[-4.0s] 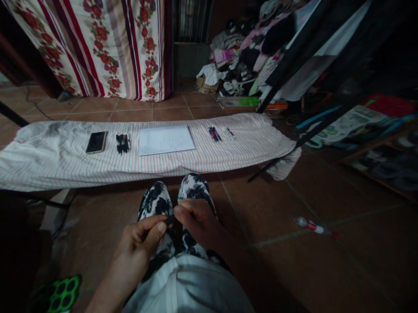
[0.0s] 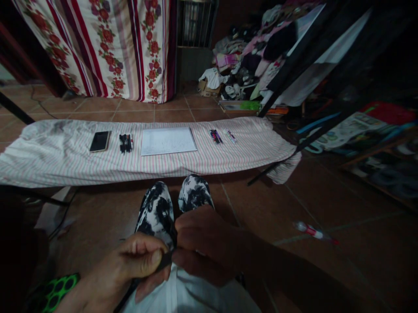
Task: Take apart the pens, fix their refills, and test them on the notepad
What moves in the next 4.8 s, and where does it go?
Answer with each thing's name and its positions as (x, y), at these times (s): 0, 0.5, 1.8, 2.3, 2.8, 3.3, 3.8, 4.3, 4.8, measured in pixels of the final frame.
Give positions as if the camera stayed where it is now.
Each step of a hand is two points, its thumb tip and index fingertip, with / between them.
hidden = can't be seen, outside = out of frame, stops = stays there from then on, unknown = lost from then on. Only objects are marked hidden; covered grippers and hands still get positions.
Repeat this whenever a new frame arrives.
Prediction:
black pen barrel: (161, 263) (162, 222) (164, 220) (162, 221) stops
black pen grip section: (168, 257) (168, 217) (174, 207) (175, 205) (176, 206) (175, 204) (175, 202) stops
left hand: (168, 247)/(162, 284) (161, 229)/(164, 219) (171, 221)/(174, 212) (172, 220)/(172, 212) (171, 220)/(170, 212) (171, 220)/(170, 212) stops
right hand: (175, 255)/(195, 261) (173, 208)/(190, 225) (176, 207)/(173, 209) (171, 209)/(173, 207) (171, 209)/(177, 206) (175, 206)/(171, 198) (175, 202)/(172, 199) (177, 198)/(173, 195) (178, 196)/(174, 191)

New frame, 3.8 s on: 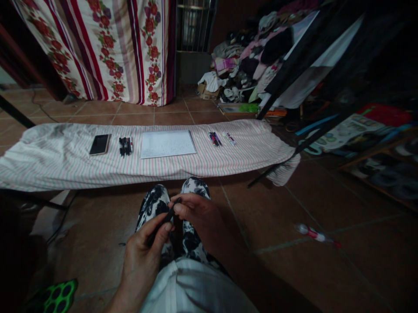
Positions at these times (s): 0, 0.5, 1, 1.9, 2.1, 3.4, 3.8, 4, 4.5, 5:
black pen barrel: (159, 226) (160, 225) (160, 225) (161, 222) (162, 210) (170, 146) stops
black pen grip section: (174, 206) (174, 205) (175, 205) (179, 199) (178, 184) (183, 123) (184, 124) (186, 128) (187, 136) (188, 136)
left hand: (169, 221)/(168, 215) (170, 220)/(169, 213) (171, 221)/(170, 214) (171, 218)/(170, 213) (171, 206)/(171, 203) (176, 143)/(176, 147) stops
right hand: (174, 206)/(171, 202) (176, 202)/(173, 198) (177, 200)/(173, 195) (180, 193)/(177, 189) (180, 183)/(177, 181) (184, 127)/(183, 130) (186, 128)/(187, 130) (189, 132)/(190, 133) (188, 140)/(190, 140) (189, 140)/(189, 139)

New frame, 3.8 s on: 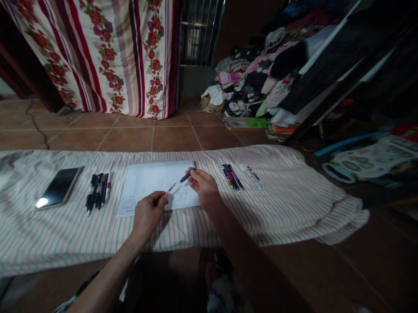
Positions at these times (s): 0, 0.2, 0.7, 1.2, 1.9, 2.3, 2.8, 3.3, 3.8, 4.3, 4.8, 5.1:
black pen barrel: (159, 198) (158, 195) (159, 192) (162, 193) (162, 192) (160, 192) (160, 192) (166, 192) (168, 192) stops
black pen grip section: (186, 177) (190, 178) (191, 184) (191, 183) (180, 181) stops
thin pen refill: (170, 189) (168, 186) (169, 183) (173, 184) (172, 184) (170, 184) (170, 182) (176, 182) (179, 183) (180, 179) stops
left hand: (167, 195)/(168, 196) (165, 192)/(166, 193) (165, 189)/(165, 190) (168, 190)/(170, 191) (169, 189)/(170, 190) (168, 189)/(169, 191) (168, 187)/(169, 189) (175, 187)/(176, 189) (179, 188)/(181, 188) (175, 191)/(175, 185) stops
right hand: (189, 169)/(190, 169) (193, 173)/(195, 170) (191, 179)/(193, 177) (192, 179)/(192, 176) (188, 184)/(182, 176) (185, 185)/(176, 181) (189, 182)/(181, 177) (179, 182)/(177, 181) (179, 179)/(179, 185) (180, 178)/(177, 182) (179, 178)/(175, 182) (179, 179)/(175, 178)

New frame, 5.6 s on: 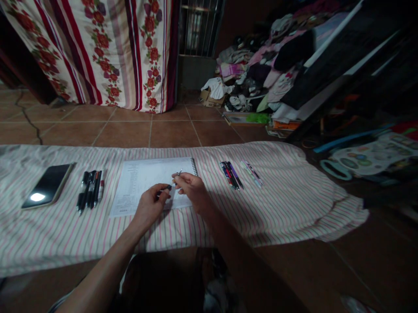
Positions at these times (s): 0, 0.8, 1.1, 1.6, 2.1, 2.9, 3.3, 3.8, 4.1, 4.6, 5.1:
black pen barrel: (162, 191) (159, 193) (154, 192) (151, 194) (152, 195) (150, 194) (150, 190) (148, 188) stops
thin pen refill: (176, 178) (185, 178) (180, 179) (168, 185) (165, 182) stops
left hand: (169, 191)/(170, 188) (165, 192)/(167, 190) (160, 192)/(162, 191) (158, 192)/(160, 191) (157, 194)/(160, 193) (156, 193)/(159, 192) (153, 192)/(155, 187) (153, 188)/(155, 184) stops
right hand: (176, 177)/(173, 180) (190, 167)/(187, 167) (181, 173)/(180, 170) (169, 176)/(168, 174) (166, 178)/(163, 177) (182, 175)/(180, 174) (185, 176)/(182, 176) (181, 181)/(177, 180) (178, 179)/(174, 178) (177, 181)/(177, 179) (183, 175)/(181, 172)

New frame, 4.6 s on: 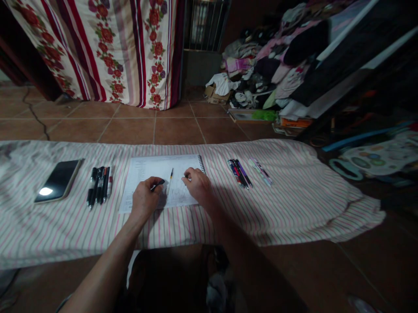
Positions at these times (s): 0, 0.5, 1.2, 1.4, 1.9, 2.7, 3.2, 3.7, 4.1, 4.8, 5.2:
black pen barrel: (156, 184) (156, 185) (158, 180) (160, 178) (161, 179) (155, 182) (153, 183) (155, 184) (152, 184) (146, 185) (146, 185)
black pen grip section: (187, 177) (192, 172) (205, 166) (205, 166) (201, 169) (194, 172) (191, 172) hidden hidden (190, 175) (190, 175)
left hand: (160, 186)/(163, 183) (159, 185)/(162, 182) (161, 182)/(163, 177) (164, 180)/(164, 175) (165, 181)/(165, 176) (162, 182)/(162, 180) (159, 183)/(159, 181) (161, 184)/(162, 183) (157, 184)/(159, 182) (151, 185)/(153, 183) (151, 184)/(153, 183)
right hand: (185, 178)/(185, 176) (191, 173)/(189, 170) (204, 167)/(203, 162) (205, 168)/(202, 161) (201, 171)/(197, 166) (195, 176)/(192, 174) (190, 174)/(186, 174) (186, 174)/(182, 173) (174, 175)/(170, 174) (169, 178)/(171, 175) (171, 175)/(170, 172)

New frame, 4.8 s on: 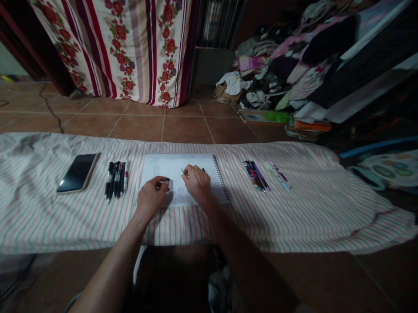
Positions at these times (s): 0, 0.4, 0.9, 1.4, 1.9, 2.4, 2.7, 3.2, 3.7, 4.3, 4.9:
black pen barrel: (161, 183) (161, 183) (166, 183) (178, 182) (182, 180) stops
thin pen refill: (183, 177) (183, 175) (196, 176) (207, 165) (213, 165) (211, 167) (210, 168) (209, 168) (207, 168) (202, 170) (199, 171)
left hand: (167, 183)/(167, 181) (167, 182)/(168, 181) (171, 183)/(172, 181) (187, 183)/(184, 180) (189, 182)/(186, 178) (188, 183)/(187, 178) (189, 183)/(188, 178) (189, 183)/(189, 178) (191, 183)/(191, 179) stops
right hand: (184, 176)/(185, 174) (186, 174)/(184, 171) (194, 167)/(193, 166) (215, 158)/(215, 158) (224, 158)/(219, 158) (220, 160)/(218, 161) (218, 161)/(215, 161) (216, 161)/(212, 161) (212, 163)/(209, 163) (206, 166)/(202, 165) (203, 168)/(199, 168)

